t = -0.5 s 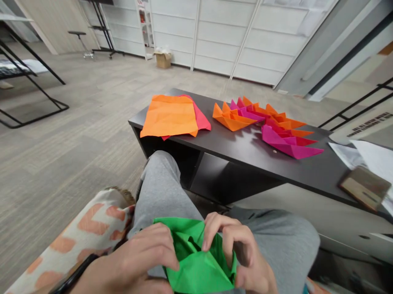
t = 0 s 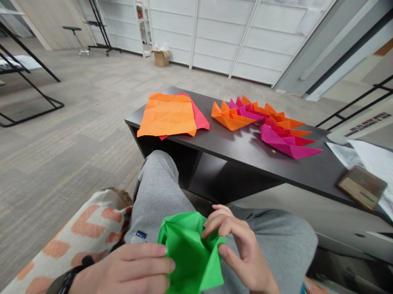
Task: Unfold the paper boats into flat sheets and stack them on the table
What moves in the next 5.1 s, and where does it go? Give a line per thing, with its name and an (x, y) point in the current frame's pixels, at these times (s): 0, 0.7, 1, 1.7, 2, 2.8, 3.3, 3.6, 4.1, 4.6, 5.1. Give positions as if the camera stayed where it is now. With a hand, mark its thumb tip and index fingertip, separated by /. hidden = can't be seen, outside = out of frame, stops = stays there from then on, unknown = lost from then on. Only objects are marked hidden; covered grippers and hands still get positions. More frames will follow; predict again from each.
green paper boat: (189, 253) (186, 243) (187, 241) (184, 255) (186, 261) (178, 235) (174, 245) (172, 249) (178, 238) (181, 239) (173, 247)
left hand: (152, 291)/outside (178, 287)/(184, 284) (155, 232)/(144, 236) (164, 261)/(176, 242) (166, 279)/(182, 222) (163, 249)/(159, 238) (150, 253)/(166, 276) (157, 249)/(164, 264) (167, 259)/(167, 271) (167, 282)/(178, 279) (160, 216)/(161, 207)
right hand: (218, 248)/(221, 247) (196, 251)/(185, 237) (199, 235)/(191, 225) (201, 237)/(187, 236) (200, 239)/(186, 244) (183, 249)/(193, 256) (194, 253)/(184, 275) (192, 257)/(187, 272) (187, 225)/(188, 203) (185, 201)/(184, 216) (184, 217)/(180, 224)

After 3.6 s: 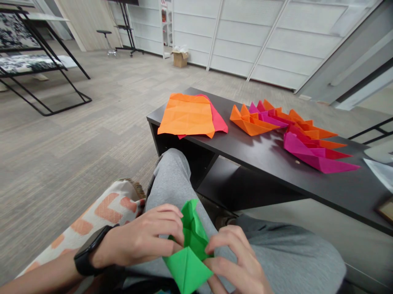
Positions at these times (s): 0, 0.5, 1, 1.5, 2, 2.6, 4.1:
green paper boat: (190, 247) (195, 238) (198, 240) (191, 246) (196, 248) (218, 236) (198, 207)
left hand: (176, 244)/(182, 260) (184, 257)/(182, 268) (184, 279)/(193, 278) (177, 213)/(179, 204) (173, 210)/(183, 215) (163, 202)/(162, 201) (176, 204)/(177, 176)
right hand: (210, 260)/(205, 273) (203, 227)/(206, 205) (204, 202)/(202, 217) (202, 217)/(198, 224) (205, 213)/(204, 227) (227, 195)/(226, 204) (223, 206)/(221, 212)

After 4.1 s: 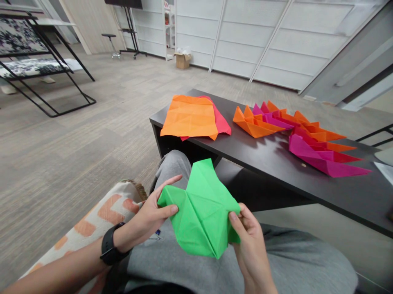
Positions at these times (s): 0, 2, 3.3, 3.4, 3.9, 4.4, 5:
green paper boat: (201, 211) (220, 208) (219, 210) (219, 206) (195, 90) (189, 113) (196, 113)
left hand: (179, 208)/(179, 178) (165, 191)/(164, 186) (174, 187)/(172, 183) (173, 185)/(170, 178) (169, 121)/(161, 137) (184, 133)/(181, 145) (172, 135)/(173, 145)
right hand: (227, 210)/(224, 216) (269, 215)/(266, 211) (259, 223)/(251, 217) (260, 214)/(250, 211) (232, 67)/(231, 52) (189, 114)/(194, 109) (206, 104)/(207, 97)

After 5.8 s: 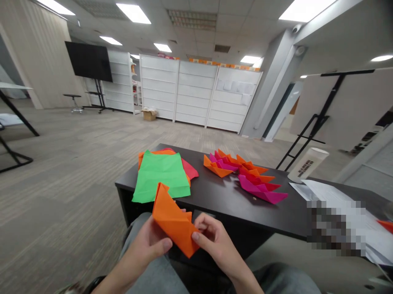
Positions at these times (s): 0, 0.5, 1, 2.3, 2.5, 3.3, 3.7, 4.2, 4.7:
orange paper boat: (175, 222) (175, 230) (181, 232) (179, 252) (180, 251) (179, 283) (180, 287) (191, 264) (194, 247)
left hand: (171, 235)/(173, 208) (174, 245)/(169, 218) (173, 228)/(172, 211) (167, 253)/(170, 219) (167, 249)/(161, 244) (138, 251)/outside outside/(175, 280) (170, 277)/(169, 268) (149, 255)/(150, 264)
right hand: (193, 232)/(197, 235) (187, 245)/(190, 239) (185, 240)/(187, 234) (189, 260)/(197, 249) (197, 260)/(203, 253) (205, 281)/(222, 260) (208, 290)/outside (220, 274)/(213, 289) (212, 286)/(226, 280)

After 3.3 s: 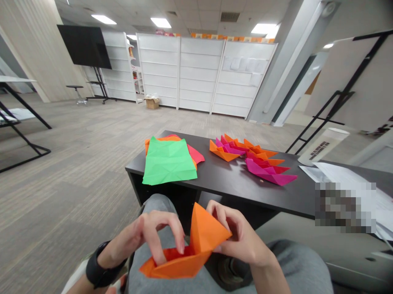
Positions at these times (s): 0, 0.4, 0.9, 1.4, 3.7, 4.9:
orange paper boat: (190, 249) (192, 253) (200, 235) (203, 220) (196, 203) (188, 205)
left hand: (151, 222)/(166, 274) outside/(186, 248) (182, 245)/(181, 237) (162, 226)/(163, 233) unknown
right hand: (214, 248)/(230, 232) (217, 256)/(219, 282) (228, 243)/(222, 255) (222, 252)/(235, 248) (220, 200)/(219, 191) (227, 205)/(220, 196)

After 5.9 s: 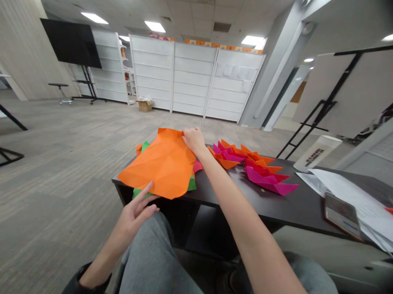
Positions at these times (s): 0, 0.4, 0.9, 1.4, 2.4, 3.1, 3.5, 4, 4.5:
orange paper boat: (163, 165) (149, 170) (158, 166) (162, 164) stops
orange paper boat: (223, 161) (223, 161) (223, 161) (223, 161) (185, 218) (188, 225) (185, 227) (185, 209) (175, 218)
left hand: (156, 201)/(150, 183) (162, 203)/(158, 186) (164, 204)/(164, 189) (159, 210)/(163, 190) (184, 225)/(179, 206) (178, 226)/(181, 212) (165, 230)/(174, 222) (162, 205)/(159, 211) (155, 202)/(153, 201)
right hand: (185, 136)/(182, 131) (156, 168)/(163, 158) (157, 160)/(162, 152) (168, 149)/(168, 144) (198, 220)/(201, 227) (198, 215)/(203, 222) (200, 218)/(199, 224) (209, 211)/(207, 213) (193, 222)/(192, 204)

